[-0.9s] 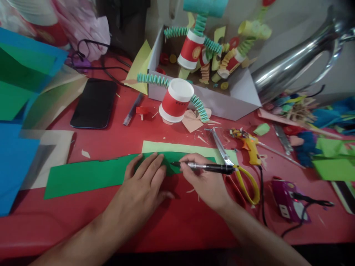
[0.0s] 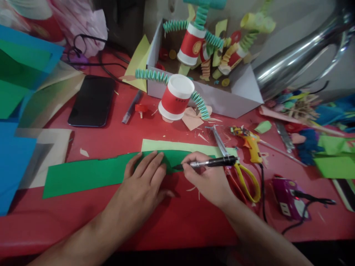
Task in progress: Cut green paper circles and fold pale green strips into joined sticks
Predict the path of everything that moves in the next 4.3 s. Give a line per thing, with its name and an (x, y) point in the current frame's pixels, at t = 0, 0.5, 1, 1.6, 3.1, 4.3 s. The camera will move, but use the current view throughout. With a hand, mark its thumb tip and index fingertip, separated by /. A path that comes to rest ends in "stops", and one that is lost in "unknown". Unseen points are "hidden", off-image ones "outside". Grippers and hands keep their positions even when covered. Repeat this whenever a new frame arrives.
black pen: (206, 163) (211, 160) (216, 157) (218, 154) (220, 154) (220, 159)
right hand: (184, 166)/(184, 168) (187, 167)/(188, 169) (190, 165)/(191, 168) (193, 160)/(193, 163) (194, 157)/(194, 160) (193, 156)/(191, 159)

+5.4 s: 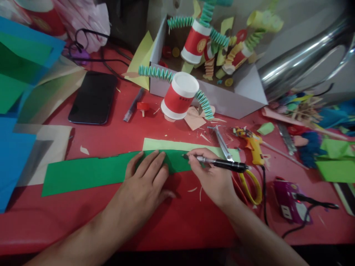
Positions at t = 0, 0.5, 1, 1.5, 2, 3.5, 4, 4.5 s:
black pen: (216, 163) (214, 163) (215, 161) (239, 160) (166, 229) (115, 119) stops
scissors with red and yellow handles: (232, 161) (232, 161) (232, 161) hidden hidden hidden outside outside
long green paper strip: (120, 168) (120, 168) (120, 168) (120, 168) (120, 168) (138, 175) (151, 214) (170, 235)
left hand: (173, 186)/(168, 171) (173, 185)/(169, 171) (173, 187)/(168, 170) (166, 183)/(163, 174) (171, 260)/(164, 248) (140, 166)/(134, 168) (155, 211)/(148, 187) (167, 234)/(159, 204)
right hand: (191, 156)/(188, 156) (189, 156)/(186, 156) (191, 156)/(187, 156) (212, 149)/(206, 145) (216, 217)/(202, 197) unknown

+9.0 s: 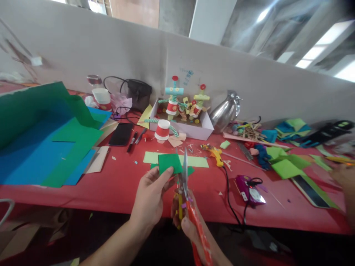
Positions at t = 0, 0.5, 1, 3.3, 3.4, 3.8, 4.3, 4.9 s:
scissors with red and yellow handles: (187, 201) (186, 201) (184, 201) hidden hidden (185, 204) (185, 206) (185, 208)
small green paper cutout: (170, 163) (169, 166) (167, 165) (165, 172) (165, 172) (163, 172) (160, 169) (158, 167)
left hand: (175, 168)/(172, 167) (175, 171)/(174, 168) (172, 171)/(171, 169) (170, 176)/(169, 174) (170, 176)/(168, 174) (168, 176)/(166, 173) (163, 173)/(160, 171) (159, 170)/(154, 171)
right hand: (179, 208)/(169, 198) (179, 217)/(178, 188) (184, 211)/(175, 191) unknown

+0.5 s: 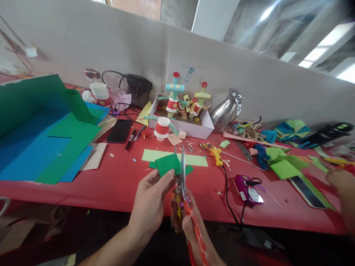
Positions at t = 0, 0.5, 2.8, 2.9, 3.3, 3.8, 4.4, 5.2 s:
scissors with red and yellow handles: (185, 201) (183, 201) hidden hidden (184, 204) (184, 206) (184, 208) (182, 212)
small green paper cutout: (168, 165) (166, 164) (164, 171) (164, 171) (162, 171) (160, 168) (157, 166) (154, 164)
left hand: (175, 171)/(173, 167) (172, 170)/(171, 168) (169, 175)/(168, 173) (169, 175)/(168, 173) (167, 175)/(165, 173) (162, 172)/(159, 170) (158, 169)/(153, 170) (152, 162)/(146, 165)
right hand: (178, 217)/(177, 188) (184, 212)/(174, 191) unknown

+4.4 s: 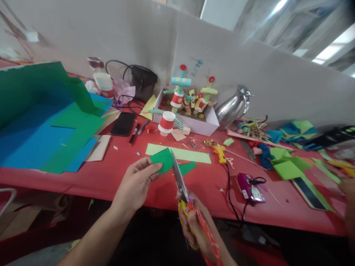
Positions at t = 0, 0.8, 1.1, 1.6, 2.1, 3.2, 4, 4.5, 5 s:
scissors with red and yellow handles: (188, 202) (186, 206) (185, 207) (186, 205) (186, 203) (186, 207) (187, 208) stops
small green paper cutout: (163, 160) (160, 158) (160, 157) (164, 165) (164, 167) (162, 166) (161, 164) (159, 164) (157, 164)
left hand: (164, 163)/(158, 164) (158, 156)/(151, 159) (157, 155)/(152, 157) (171, 170)/(169, 169) (173, 171)/(171, 170) (168, 170)/(167, 168) (164, 167)/(157, 170) (162, 166)/(156, 170) (159, 165)/(152, 168)
right hand: (189, 209)/(178, 216) (186, 219)/(178, 200) (193, 221)/(182, 204) (196, 207)/(178, 212) (192, 215)/(176, 199) (191, 215)/(176, 205) (181, 214)/(174, 207) (190, 217)/(180, 230) (179, 216)/(173, 206)

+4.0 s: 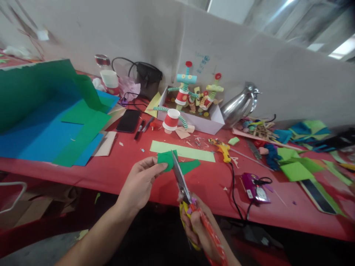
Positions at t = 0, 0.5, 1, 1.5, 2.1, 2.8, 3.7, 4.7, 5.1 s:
small green paper cutout: (166, 160) (164, 160) (161, 160) (158, 159) (168, 168) (166, 166) (161, 163) (164, 166) (165, 167)
left hand: (169, 163)/(162, 166) (166, 162)/(160, 166) (163, 161)/(157, 164) (160, 159)/(154, 161) (171, 168)/(164, 172) (167, 165)/(161, 167) (163, 162)/(156, 164) (168, 164)/(160, 168) (168, 165)/(160, 169)
right hand: (185, 210)/(177, 203) (193, 213)/(184, 225) (183, 212)/(176, 202) (186, 217)/(178, 206) (198, 212)/(180, 202) (194, 210)/(184, 219) (195, 217)/(179, 208) unknown

